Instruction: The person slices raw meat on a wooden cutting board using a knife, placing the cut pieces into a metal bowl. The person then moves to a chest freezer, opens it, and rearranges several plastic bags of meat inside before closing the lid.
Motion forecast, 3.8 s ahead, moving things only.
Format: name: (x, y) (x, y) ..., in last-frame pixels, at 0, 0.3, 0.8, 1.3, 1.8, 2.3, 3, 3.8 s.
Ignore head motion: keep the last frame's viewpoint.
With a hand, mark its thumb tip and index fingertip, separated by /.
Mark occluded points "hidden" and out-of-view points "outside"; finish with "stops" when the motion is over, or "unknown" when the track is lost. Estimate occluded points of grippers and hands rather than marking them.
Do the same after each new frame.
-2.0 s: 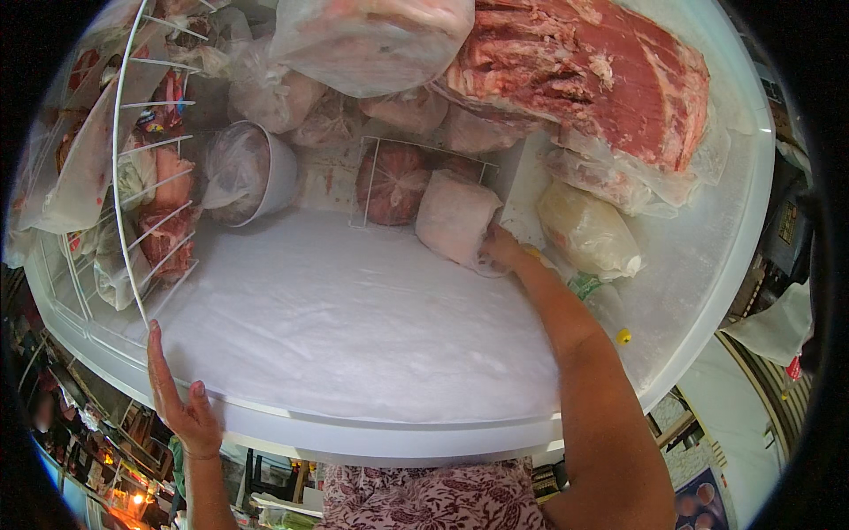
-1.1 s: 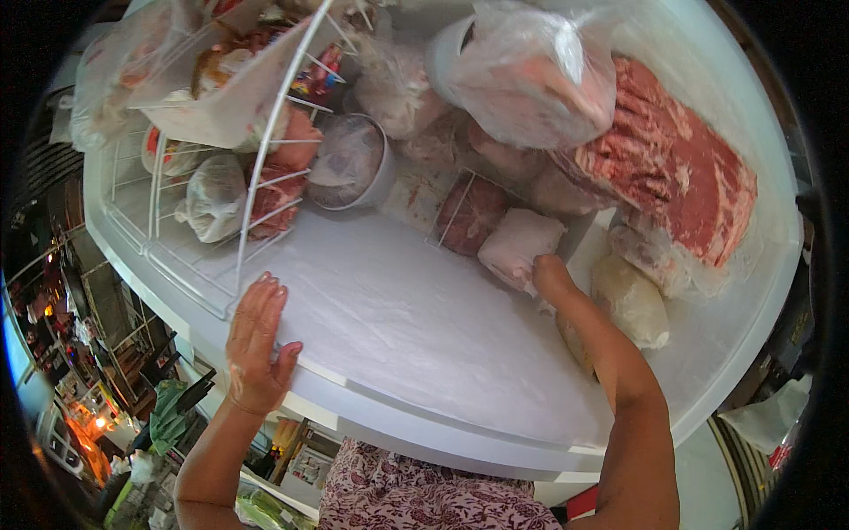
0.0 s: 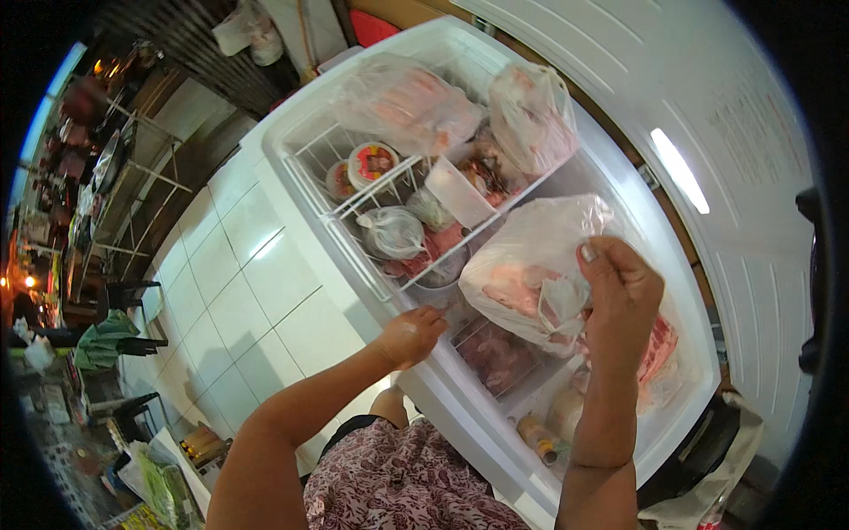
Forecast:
white plastic bag of pale pork: (533, 274) (412, 190) (373, 176) (388, 181) (383, 193) stops
left hand: (430, 340)/(441, 327) (439, 334)/(443, 326) (441, 337)/(446, 332) (424, 336)/(433, 320) (405, 321)/(420, 315) (473, 333)/(472, 332) (474, 335)/(464, 327) (453, 329)/(448, 324)
right hand: (588, 247)/(577, 247) (427, 102)/(417, 111) (395, 123)/(396, 130) (358, 166)/(367, 155) (498, 331)/(498, 319) (514, 390)/(517, 388) (504, 370)/(509, 369) (505, 383)/(507, 385)

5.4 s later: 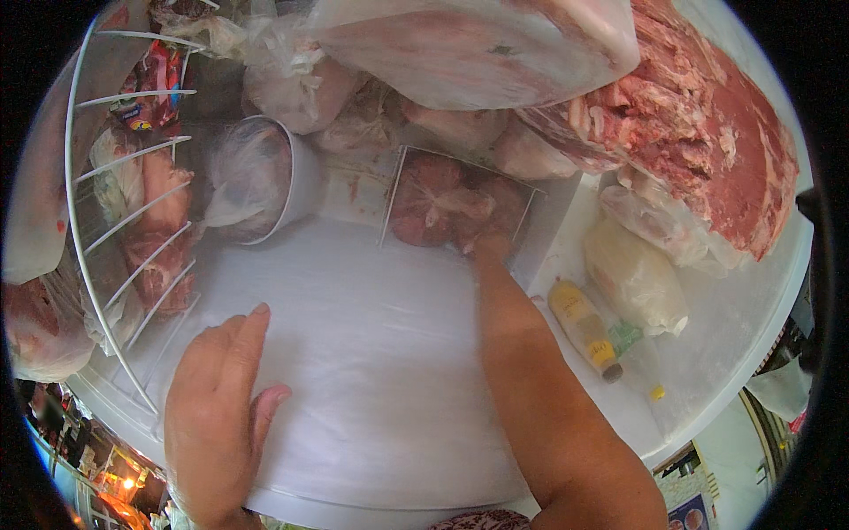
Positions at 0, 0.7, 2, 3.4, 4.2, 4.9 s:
left hand: (275, 398)/(261, 311) (305, 444)/(307, 356) (289, 380)/(279, 301) (346, 442)/(378, 376) (348, 439)/(364, 373) (336, 376)/(341, 336)
right hand: (474, 225)/(485, 223) (479, 243)/(484, 236) (486, 235)/(487, 223) (522, 239)/(524, 237) (519, 227)/(527, 231) (514, 236)/(515, 241)

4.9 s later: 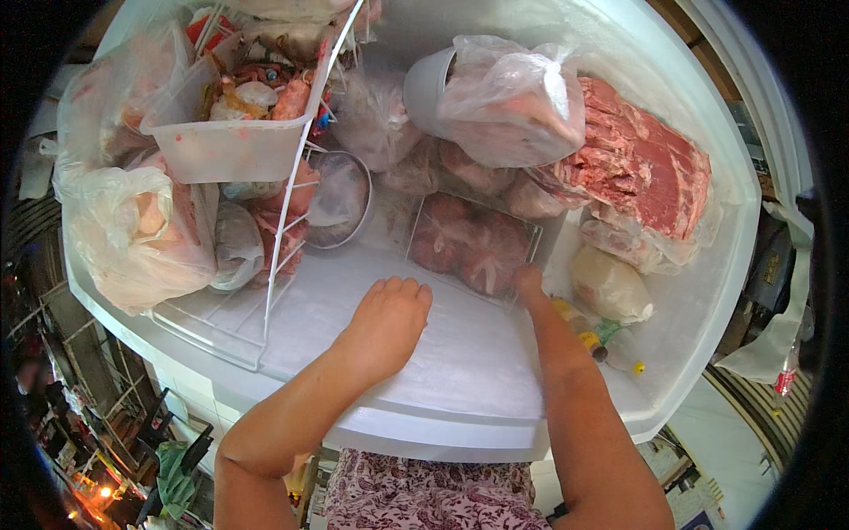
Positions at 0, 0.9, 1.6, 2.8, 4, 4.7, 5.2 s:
white wire basket with two bags of red meat: (472, 246) (467, 247) (469, 246) (547, 281) (233, 484) (151, 438) (122, 354)
left hand: (417, 322)/(422, 296) (425, 227)/(409, 214) (418, 216)/(406, 215) (468, 245)/(443, 262) (212, 525)/(211, 526) (172, 494)/(174, 497) (122, 402)/(122, 405)
right hand: (513, 269)/(513, 273) (510, 280)/(513, 273) (515, 279)/(520, 271) (628, 317)/(634, 309) (265, 465)/(256, 461) (125, 391)/(125, 385) (112, 299)/(116, 294)

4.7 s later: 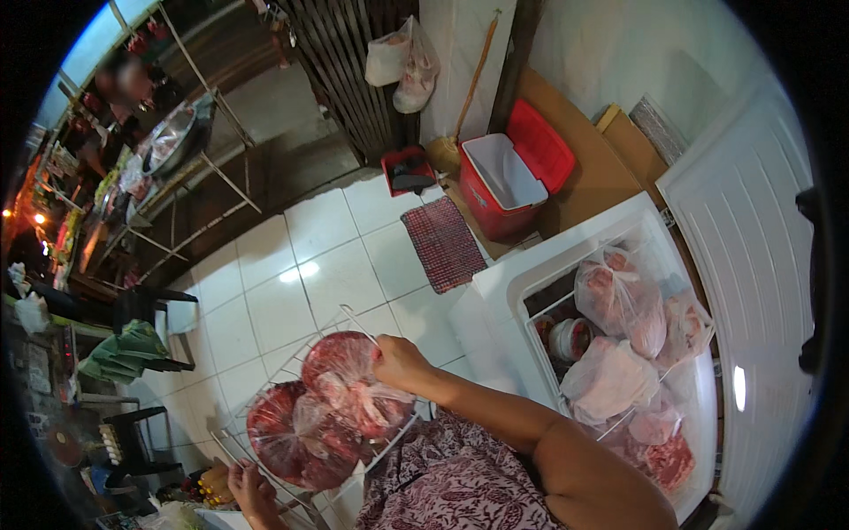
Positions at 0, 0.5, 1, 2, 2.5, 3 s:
white wire basket with two bags of red meat: (325, 411) (341, 299) (424, 210) (495, 199) (496, 196) (492, 204)
left hand: (248, 462)/(247, 465) (273, 318)/(267, 318) (374, 191)/(371, 191) (458, 181)/(457, 177) (459, 170)/(457, 160) (456, 171)/(454, 177)
right hand: (378, 360)/(378, 355) (401, 272)/(404, 274) (485, 236)/(486, 236) (535, 226)/(538, 228) (542, 223)/(545, 228) (510, 210)/(518, 212)

